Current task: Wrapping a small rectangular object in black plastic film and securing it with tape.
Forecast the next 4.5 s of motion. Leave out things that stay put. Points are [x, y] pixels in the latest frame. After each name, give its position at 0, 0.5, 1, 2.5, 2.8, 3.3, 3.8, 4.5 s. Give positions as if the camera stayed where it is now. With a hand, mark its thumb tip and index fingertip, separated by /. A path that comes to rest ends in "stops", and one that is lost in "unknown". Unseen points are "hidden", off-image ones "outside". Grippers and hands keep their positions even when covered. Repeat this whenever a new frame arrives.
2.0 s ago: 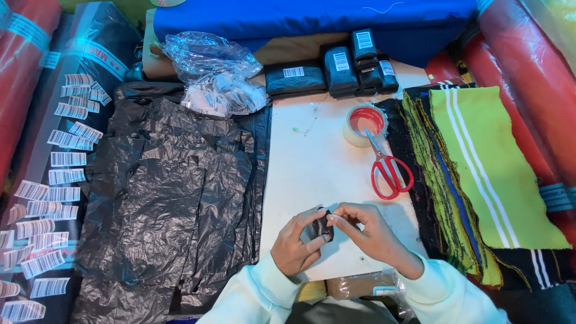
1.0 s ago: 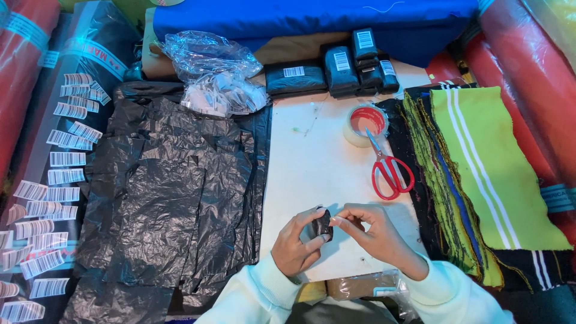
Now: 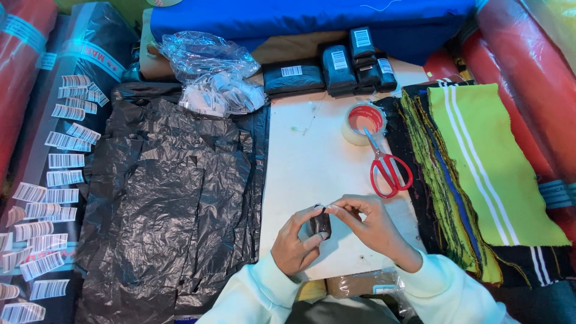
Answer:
small black plastic-wrapped package: [320, 225] [321, 226] [320, 224] [303, 194] stops
left hand: [318, 241]/[325, 235] [318, 240]/[325, 235] [317, 238]/[324, 232] [317, 191]/[313, 184] stops
right hand: [329, 209]/[326, 216] [330, 211]/[325, 218] [330, 213]/[323, 219] [318, 200]/[318, 187] [318, 199]/[317, 187] [321, 198]/[321, 188] [320, 199]/[322, 186] [321, 195]/[316, 185]

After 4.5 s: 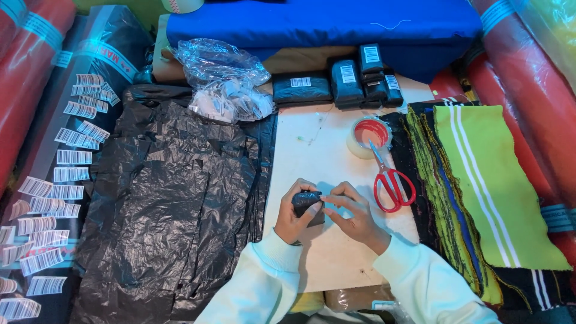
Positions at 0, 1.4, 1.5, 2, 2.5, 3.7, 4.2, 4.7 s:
left hand: [318, 201]/[317, 193] [329, 213]/[304, 181] [328, 209]/[300, 189] [324, 207]/[319, 188] stops
right hand: [325, 207]/[320, 197] [318, 212]/[325, 187] [313, 219]/[322, 193] [323, 207]/[330, 195] [319, 207]/[325, 198] [322, 207]/[323, 198] stops

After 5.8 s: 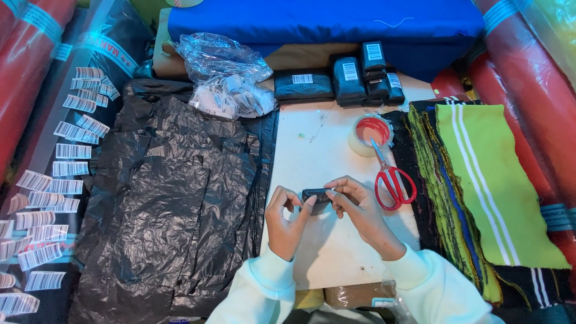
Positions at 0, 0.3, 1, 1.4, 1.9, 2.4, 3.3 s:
small black plastic-wrapped package: [317, 198] [317, 197] [318, 202] [316, 201] [318, 203] [319, 197] [326, 206]
left hand: [311, 197]/[300, 205] [311, 194]/[301, 198] [308, 190]/[307, 195] [306, 190]/[303, 190] [302, 192]/[303, 197] [290, 183]/[293, 178] [317, 221]/[316, 184]
right hand: [331, 193]/[326, 189] [331, 192]/[327, 191] [331, 197]/[328, 194] [330, 195]/[327, 192] [319, 213]/[321, 191] [325, 206]/[321, 190] [335, 218]/[333, 188]

